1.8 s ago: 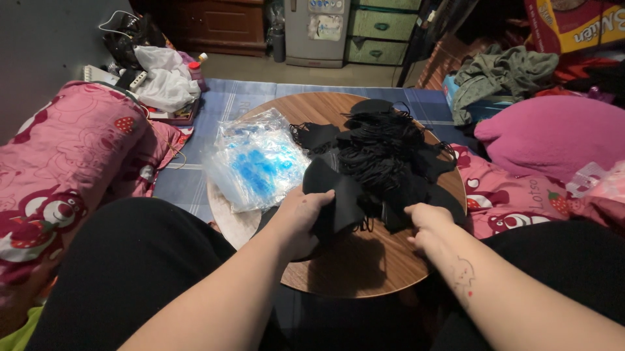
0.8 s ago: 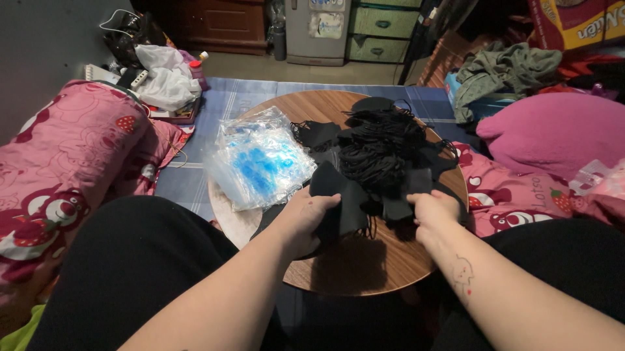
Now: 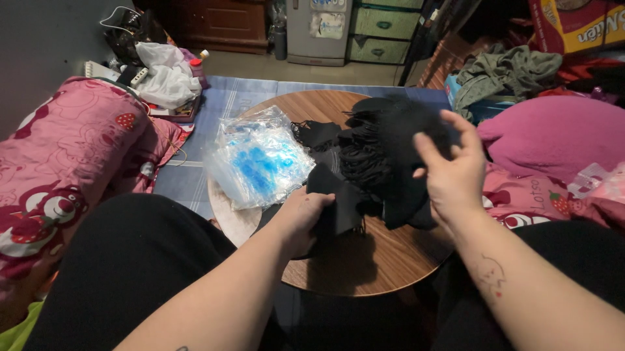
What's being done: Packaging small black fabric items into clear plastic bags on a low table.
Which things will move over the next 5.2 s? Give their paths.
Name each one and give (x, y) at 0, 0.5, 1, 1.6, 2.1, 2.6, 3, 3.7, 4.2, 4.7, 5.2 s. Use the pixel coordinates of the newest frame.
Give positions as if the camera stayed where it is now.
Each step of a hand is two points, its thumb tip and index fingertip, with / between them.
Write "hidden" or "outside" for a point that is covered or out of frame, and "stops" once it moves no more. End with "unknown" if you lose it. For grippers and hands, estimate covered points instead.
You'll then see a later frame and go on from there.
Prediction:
stack of black face masks: (336, 202) (343, 211) (349, 212) (357, 215) (359, 216) (357, 215) (345, 205) (346, 208) stops
black face mask: (414, 135) (359, 214) (362, 216) hidden hidden hidden hidden hidden hidden hidden hidden
left hand: (343, 193)/(336, 190) (352, 190)/(359, 203) (375, 191)/(368, 200) (379, 201)/(366, 206) (379, 202)/(368, 208) (374, 199)/(367, 208) (355, 186)/(354, 192) (357, 195)/(356, 201) (359, 195)/(356, 202) stops
right hand: (419, 136)/(442, 116) (353, 188)/(359, 176) (351, 186)/(349, 172) (356, 181)/(367, 173) (356, 183)/(367, 176) (360, 177)/(370, 176) (400, 204)/(411, 207) (395, 191)/(427, 187) (387, 191)/(415, 185) (395, 202)/(435, 181) (386, 201)/(411, 191)

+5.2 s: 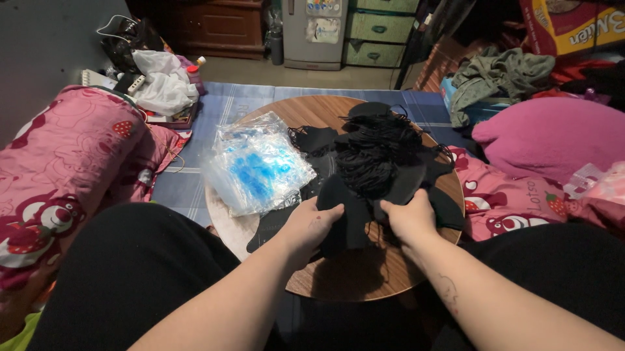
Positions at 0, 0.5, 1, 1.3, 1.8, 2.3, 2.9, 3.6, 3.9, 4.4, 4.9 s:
stack of black face masks: (344, 214) (340, 214) (331, 210) (339, 215) (344, 214) (352, 214) (349, 213) (348, 215) (348, 216) (346, 215) (342, 215)
black face mask: (402, 189) (412, 174) (373, 191) (356, 212) (356, 215) hidden hidden hidden hidden hidden hidden
black face mask: hidden hidden hidden hidden hidden hidden (403, 200) (397, 199) (404, 197) (427, 150) (376, 161)
left hand: (353, 202)/(351, 210) (351, 203)/(350, 210) (354, 198)/(353, 205) (349, 182)/(365, 202) (370, 189)/(362, 199) (366, 195)/(361, 203) (352, 194)/(349, 200) (352, 197)/(350, 204) (354, 197)/(352, 204) (353, 199)/(351, 204) (348, 201)/(349, 208)
right hand: (383, 203)/(407, 194) (405, 175)/(416, 176) (388, 169)/(391, 163) (347, 198)/(352, 177) (352, 195)/(357, 176) (349, 196)/(354, 180) (400, 208)/(413, 210) (393, 193)/(414, 197) (385, 198)/(411, 193) (429, 154)/(439, 157) (397, 144)/(398, 138)

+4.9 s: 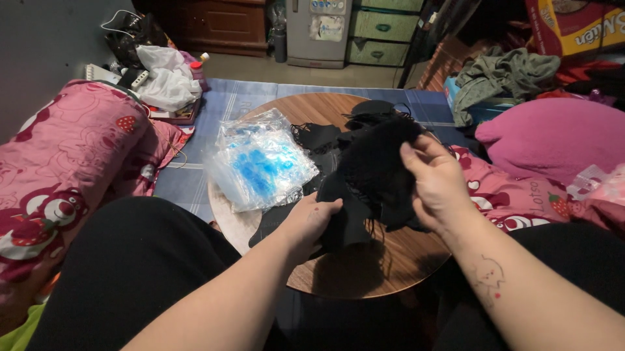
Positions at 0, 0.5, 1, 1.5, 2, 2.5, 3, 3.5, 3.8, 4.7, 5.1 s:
black face mask: (379, 159) (353, 207) (355, 207) (358, 209) hidden hidden hidden hidden hidden hidden hidden
black face mask: hidden hidden hidden hidden hidden hidden (404, 196) (405, 187) (402, 190) (404, 160) (370, 198)
left hand: (350, 198)/(351, 205) (344, 189)/(358, 200) (326, 156)/(359, 189) (363, 180)/(358, 191) (364, 190)/(360, 198) (355, 185)/(353, 195) (353, 185)/(349, 193) (353, 189)/(351, 196) (350, 189)/(348, 198) (352, 188)/(349, 196) (359, 193)/(356, 199)
right hand: (400, 142)/(402, 136) (351, 185)/(354, 172) (359, 183)/(363, 173) (359, 184)/(364, 174) (357, 186)/(362, 176) (400, 186)/(413, 183) (405, 204)/(416, 208) (402, 194)/(418, 192) (390, 173)/(409, 178) (424, 136)/(432, 136) (369, 165)/(373, 157)

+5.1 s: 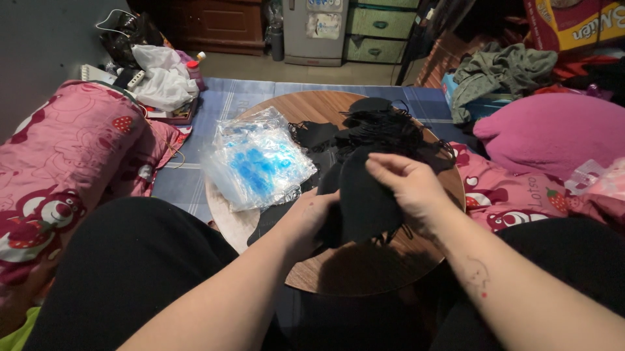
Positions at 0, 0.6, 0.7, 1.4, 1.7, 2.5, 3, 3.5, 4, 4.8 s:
stack of black face masks: (333, 205) (348, 210) (349, 210) (354, 214) (353, 211) (345, 210) (344, 211) (343, 209) (338, 214) (350, 214)
black face mask: (368, 195) (360, 210) (361, 210) hidden hidden hidden hidden hidden hidden hidden
black face mask: hidden hidden hidden hidden hidden (403, 186) (413, 172) (399, 138) (366, 210) (360, 214)
left hand: (356, 191)/(354, 197) (363, 168)/(365, 196) (370, 179)/(366, 197) (366, 188)/(362, 198) (357, 190)/(357, 199) (347, 190)/(347, 198) (347, 190)/(345, 198) (348, 189)/(346, 198) (368, 188)/(370, 202) (379, 197)/(369, 205)
right hand: (367, 162)/(370, 155) (360, 178)/(365, 170) (360, 180)/(365, 172) (357, 179)/(357, 172) (376, 172)/(382, 171) (400, 192)/(409, 199) (395, 184)/(401, 186) (421, 123)/(426, 126) (352, 183)/(352, 164) (353, 186)/(356, 172)

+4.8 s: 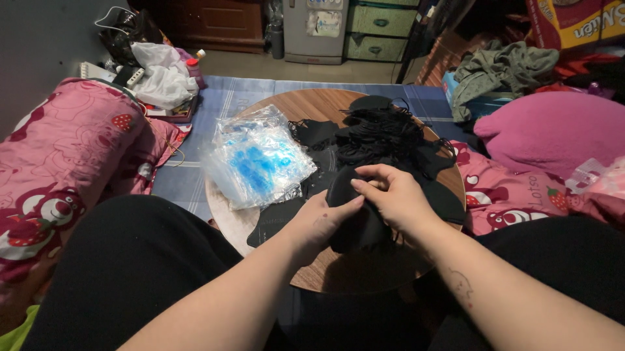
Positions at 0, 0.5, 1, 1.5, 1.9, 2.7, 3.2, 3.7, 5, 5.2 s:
stack of black face masks: (349, 213) (350, 213) (351, 211) (347, 208) (347, 209) (334, 206) (342, 209) (349, 211) (342, 202) (344, 203)
black face mask: hidden hidden hidden (409, 196) (412, 183) (370, 188) (359, 206) (360, 212) hidden hidden
left hand: (378, 196)/(368, 203) (365, 188)/(360, 197) (359, 187)/(354, 197) (353, 187)/(349, 196) (352, 190)/(348, 197) (357, 186)/(354, 197) (334, 159)/(365, 198) (362, 173)/(360, 196) (345, 171)/(342, 183) (349, 174)/(343, 185)
right hand: (352, 184)/(355, 171) (356, 182)/(354, 173) (391, 187)/(403, 186) (406, 197)/(407, 212) (421, 184)/(419, 191) (382, 158)/(384, 148) (358, 184)/(362, 173) (356, 187)/(361, 174) (402, 173)/(413, 173) (415, 188)/(436, 198)

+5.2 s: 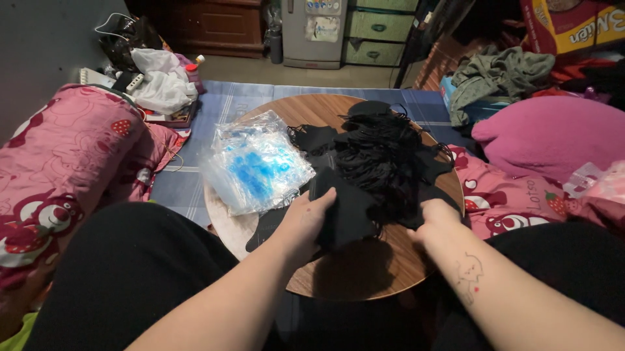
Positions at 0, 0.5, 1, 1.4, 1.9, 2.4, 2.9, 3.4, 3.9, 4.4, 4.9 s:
black face mask: (414, 205) (413, 202) (417, 188) (393, 156) (356, 188) (352, 204) (352, 205) hidden hidden hidden hidden
left hand: (347, 180)/(341, 191) (348, 184)/(343, 193) (350, 185)/(345, 197) (346, 188)/(344, 200) (354, 171)/(355, 189) (327, 148)/(345, 183) (361, 185)/(351, 192) (361, 187)/(353, 196) (357, 187)/(348, 195) (356, 188)/(348, 196) (348, 186)/(338, 191)
right hand: (413, 193)/(435, 203) (416, 199)/(434, 209) (431, 167)/(442, 178) (410, 148)/(426, 147) (370, 175)/(372, 167) (353, 195)/(356, 178) (350, 196)/(354, 181) (353, 196)/(361, 176) (353, 254)/(342, 162) (349, 255)/(345, 163) (432, 169)/(432, 179)

